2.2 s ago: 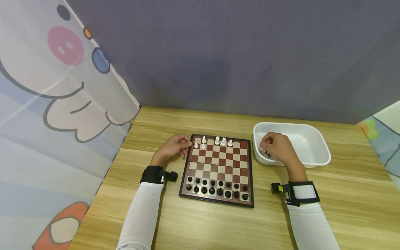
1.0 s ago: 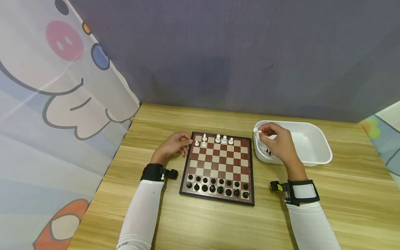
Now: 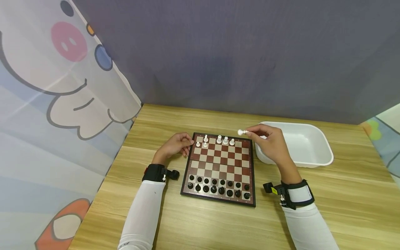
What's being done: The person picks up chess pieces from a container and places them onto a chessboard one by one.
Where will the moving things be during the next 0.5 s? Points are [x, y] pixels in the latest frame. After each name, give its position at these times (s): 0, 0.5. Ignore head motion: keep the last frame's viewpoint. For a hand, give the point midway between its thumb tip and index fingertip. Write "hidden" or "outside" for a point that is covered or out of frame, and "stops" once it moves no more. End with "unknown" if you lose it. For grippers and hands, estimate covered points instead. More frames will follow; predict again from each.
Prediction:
white chess bishop: [241, 132] [229, 132]
right hand: [248, 132] [236, 132]

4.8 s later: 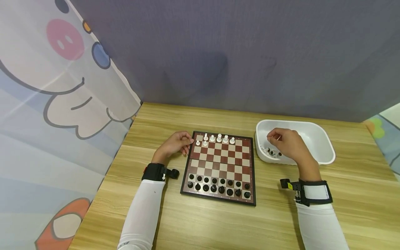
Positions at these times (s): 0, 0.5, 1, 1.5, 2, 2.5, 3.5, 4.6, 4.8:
white chess pawn: hidden hidden hidden hidden hidden [269, 146] [262, 139] [244, 144] [242, 144]
right hand: [271, 139] [270, 149] [270, 151] [270, 151] [270, 151] [270, 147] [264, 139] [246, 143] [244, 143]

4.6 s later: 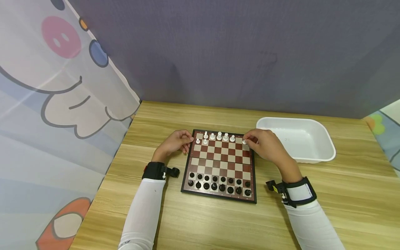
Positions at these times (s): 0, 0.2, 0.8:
white chess pawn: [244, 142] [242, 142] [229, 144]
right hand: [247, 141] [244, 141] [230, 144]

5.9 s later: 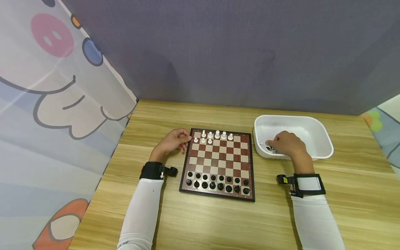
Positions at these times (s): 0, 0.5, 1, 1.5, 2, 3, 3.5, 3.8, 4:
white chess rook: hidden hidden hidden [268, 140] [266, 137] [252, 127] [240, 126] [231, 125] [226, 124]
right hand: [273, 147] [275, 146] [275, 141] [274, 137] [272, 132] [256, 129] [244, 128] [234, 126] [228, 125]

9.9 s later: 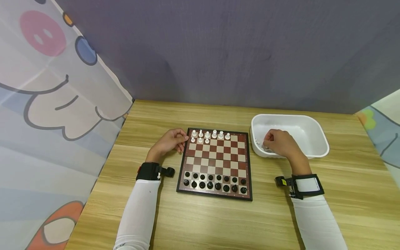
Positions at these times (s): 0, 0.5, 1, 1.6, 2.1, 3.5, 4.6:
white chess rook: hidden hidden [264, 135] [258, 130] [250, 132] [242, 139] [240, 138]
right hand: [268, 143] [269, 141] [268, 135] [262, 127] [254, 128] [244, 137] [244, 137]

